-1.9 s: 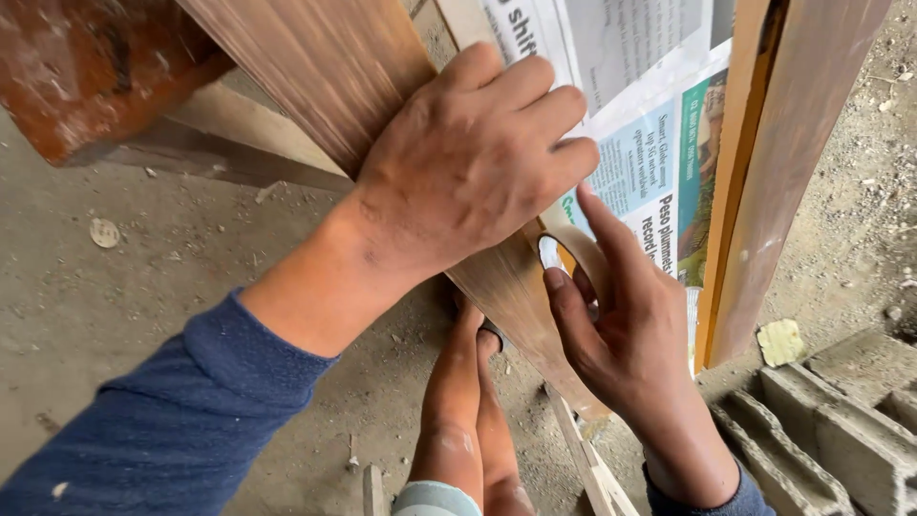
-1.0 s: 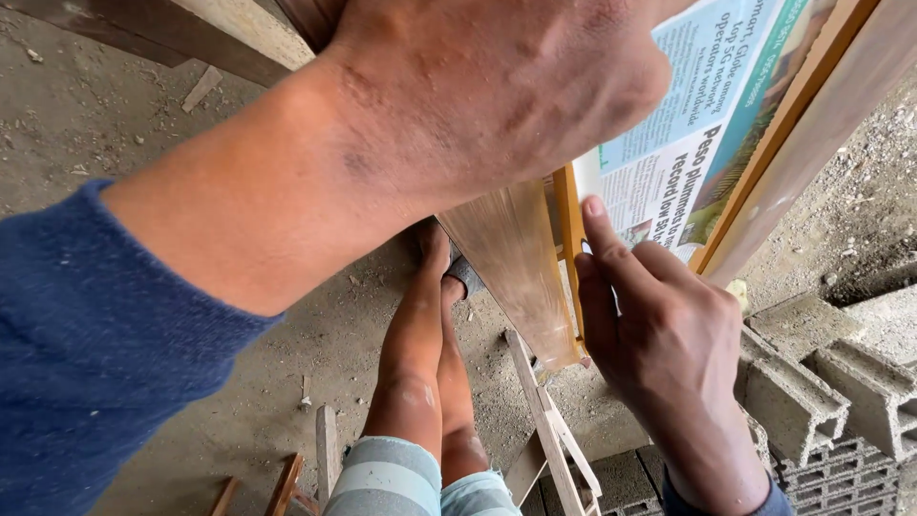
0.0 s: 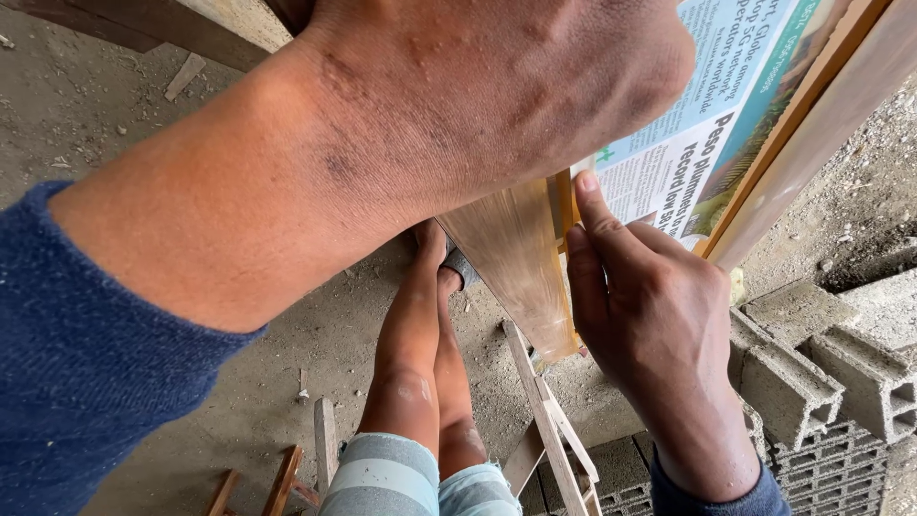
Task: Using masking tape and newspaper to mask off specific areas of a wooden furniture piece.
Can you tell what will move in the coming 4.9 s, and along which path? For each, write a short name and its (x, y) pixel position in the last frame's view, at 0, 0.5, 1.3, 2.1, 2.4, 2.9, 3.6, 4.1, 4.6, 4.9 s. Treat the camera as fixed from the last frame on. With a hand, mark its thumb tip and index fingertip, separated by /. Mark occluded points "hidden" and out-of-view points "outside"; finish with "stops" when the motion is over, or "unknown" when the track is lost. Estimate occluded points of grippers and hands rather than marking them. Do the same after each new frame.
roll of cream masking tape: (587, 247) (593, 250) (627, 319) (634, 322) (638, 367) (615, 371) (622, 361) hidden hidden hidden
left hand: outside/(493, 55) (571, 14)/(525, 79) (536, 279)/(534, 249) (554, 383)/(528, 361) (551, 378)/(545, 351) (529, 361)/(577, 340) (516, 311)/(519, 294) (523, 312)/(520, 306) (516, 309)/(536, 293) (521, 306)/(538, 292)
right hand: (574, 238)/(579, 176) (574, 236)/(577, 178) (605, 299)/(660, 265) (627, 331)/(709, 309) (644, 383)/(724, 397) (593, 374)/(588, 334) (602, 350)/(585, 304) (586, 341)/(571, 284) (576, 349)/(559, 283) (574, 347)/(563, 287)

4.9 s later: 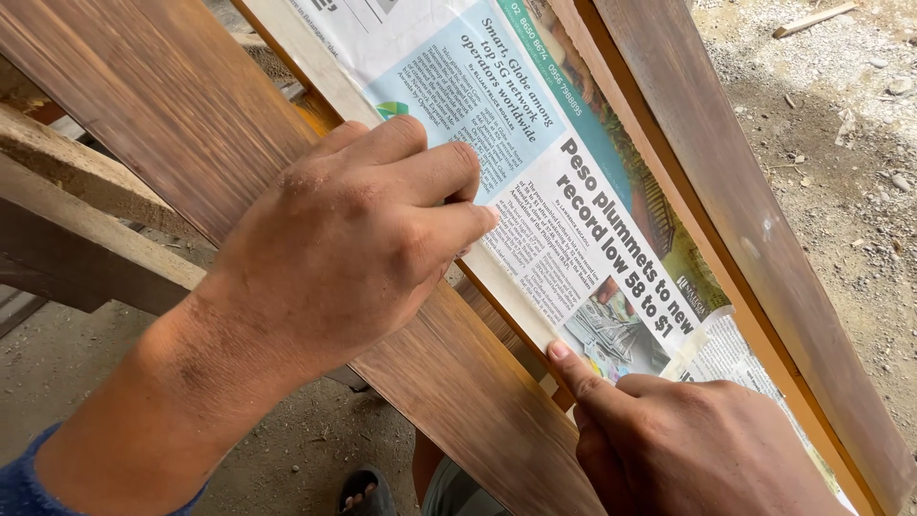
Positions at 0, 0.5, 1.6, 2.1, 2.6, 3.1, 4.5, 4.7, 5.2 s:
roll of cream masking tape: hidden hidden (658, 469) (657, 464) (658, 463) (644, 452) (693, 471) (688, 464) (685, 459)
left hand: (462, 231)/(477, 217) (519, 367)/(532, 297) (507, 352)/(545, 293) (512, 364)/(521, 318) (517, 365)/(523, 317) (577, 427)/(582, 358) (579, 363)/(589, 350) (584, 361)/(590, 357) (594, 351)/(593, 348)
right hand: (595, 435)/(560, 353) (585, 405)/(563, 374) (628, 475)/(589, 395) (617, 469)/(587, 389) (617, 466)/(589, 388) (614, 479)/(598, 381) (679, 510)/(645, 435) (664, 505)/(638, 431) (657, 507)/(635, 426)

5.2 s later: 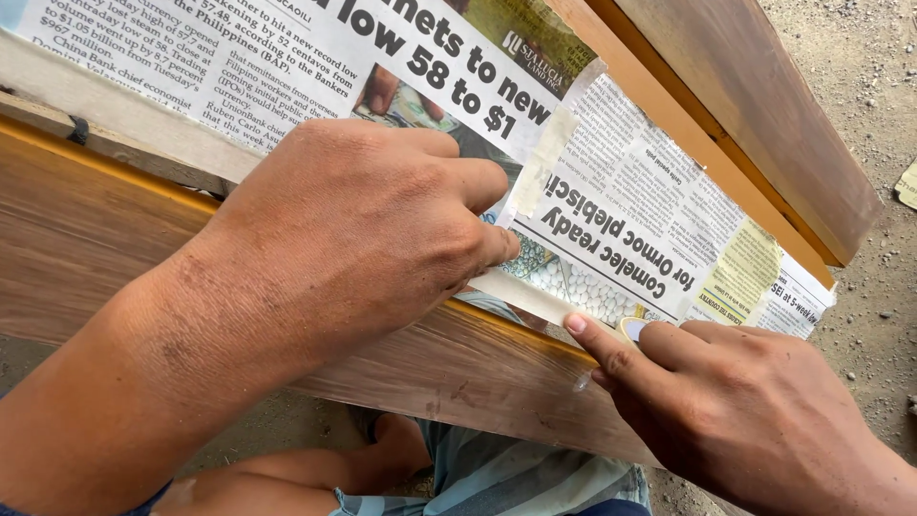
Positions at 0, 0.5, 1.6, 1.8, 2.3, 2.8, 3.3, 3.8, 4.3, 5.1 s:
roll of cream masking tape: (639, 335) (639, 334) (655, 361) (655, 392) (704, 389) (704, 383) (700, 383) (686, 390) (676, 375) (672, 379)
left hand: (463, 251)/(467, 246) (464, 255)/(468, 245) (540, 388)/(568, 301) (543, 398)/(576, 311) (559, 383)/(587, 305) (570, 366)/(571, 318) (578, 353)/(579, 318) (581, 350)/(578, 326) (586, 333)/(578, 313) (578, 387)/(568, 361)
right hand: (617, 397)/(574, 316) (615, 393)/(576, 314) (654, 431)/(662, 372) (649, 456)/(648, 421) (691, 435)/(657, 366) (684, 417)/(645, 344) (676, 423)/(636, 347) (666, 435)/(626, 355) (666, 424)/(624, 354) (655, 419)/(616, 352)

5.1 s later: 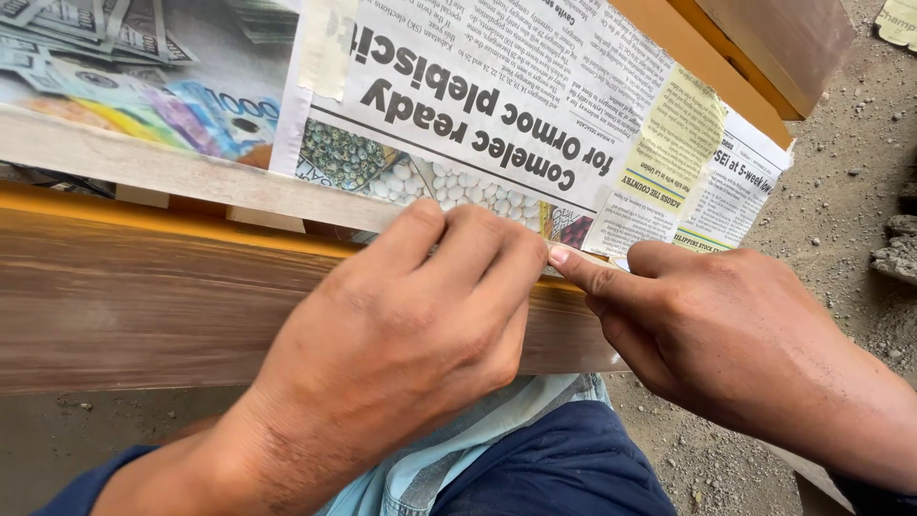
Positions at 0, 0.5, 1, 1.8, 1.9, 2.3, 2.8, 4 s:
roll of cream masking tape: (622, 267) (707, 300) (720, 287) (708, 276) (708, 277) (723, 287) (775, 305) (722, 299)
left hand: (481, 306)/(462, 276) (554, 333)/(573, 244) (553, 319)/(602, 222) (551, 326)/(601, 225) (559, 325)/(612, 221) (593, 339)/(608, 266) (595, 328)/(655, 249) (599, 347)/(658, 259)
right hand: (607, 319)/(552, 249) (696, 352)/(693, 261) (696, 334)/(652, 263) (684, 309)/(640, 253) (682, 308)/(641, 254) (698, 325)/(670, 269) (763, 350)/(733, 306) (701, 330)/(669, 281)

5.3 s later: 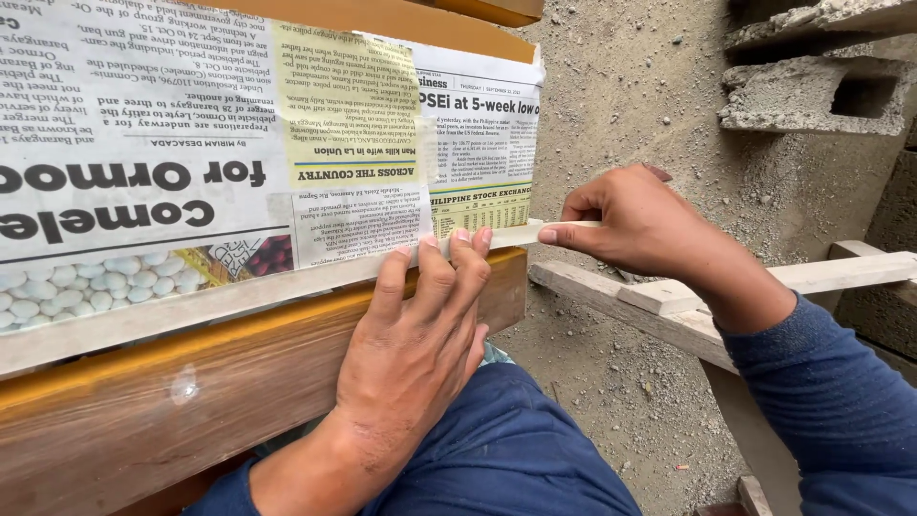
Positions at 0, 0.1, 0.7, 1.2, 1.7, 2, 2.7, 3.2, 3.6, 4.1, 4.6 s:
roll of cream masking tape: (585, 226) (582, 226) (607, 215) (594, 211) (603, 213) (588, 210) hidden hidden hidden hidden hidden
left hand: (477, 323)/(478, 225) (479, 321)/(478, 224) (562, 178)/(541, 180) (530, 195)/(530, 192) (514, 192)/(522, 208) (516, 187)/(505, 183) (492, 242)/(495, 233) (495, 258)/(474, 250) (498, 250)/(491, 231) (519, 204)/(500, 214) (521, 187)/(506, 195)
right hand: (543, 239)/(572, 240) (544, 237)/(576, 238) (566, 227)/(587, 205) (568, 226)/(595, 213) (569, 230)/(597, 215) (558, 230)/(589, 216) (535, 234)/(567, 236) (532, 231)/(561, 236) (540, 239)/(574, 241) (544, 231)/(576, 236) (539, 229)/(568, 233)

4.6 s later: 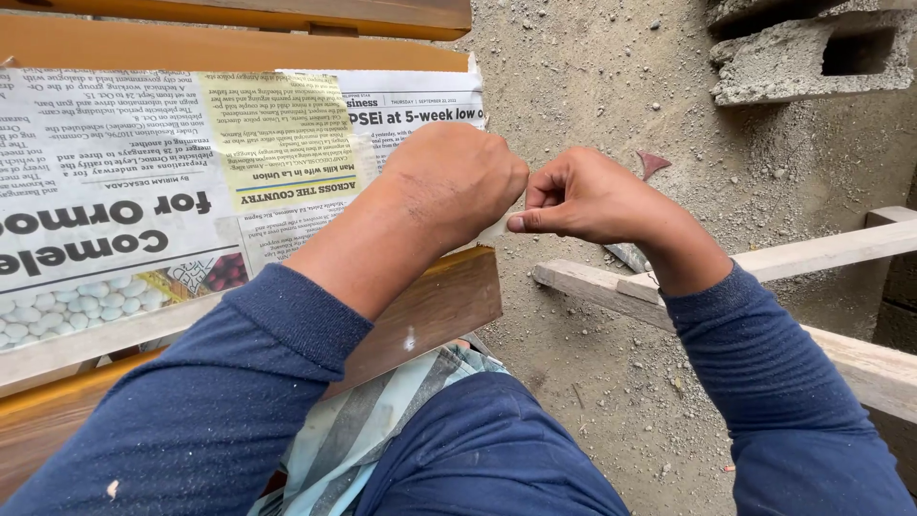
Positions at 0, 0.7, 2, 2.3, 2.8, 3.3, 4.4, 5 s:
roll of cream masking tape: hidden (532, 231) (527, 230) (544, 231) (538, 205) (567, 206) hidden hidden
left hand: (488, 191)/(475, 200) (488, 194)/(476, 200) (498, 199)/(490, 202) (530, 182)/(526, 183) (486, 278)/(477, 212) (485, 274)/(475, 210) unknown
right hand: (512, 228)/(544, 230) (507, 228)/(533, 233) (501, 219)/(519, 215) (498, 214)/(490, 193) (500, 216)/(500, 206) (534, 223)/(538, 216) unknown

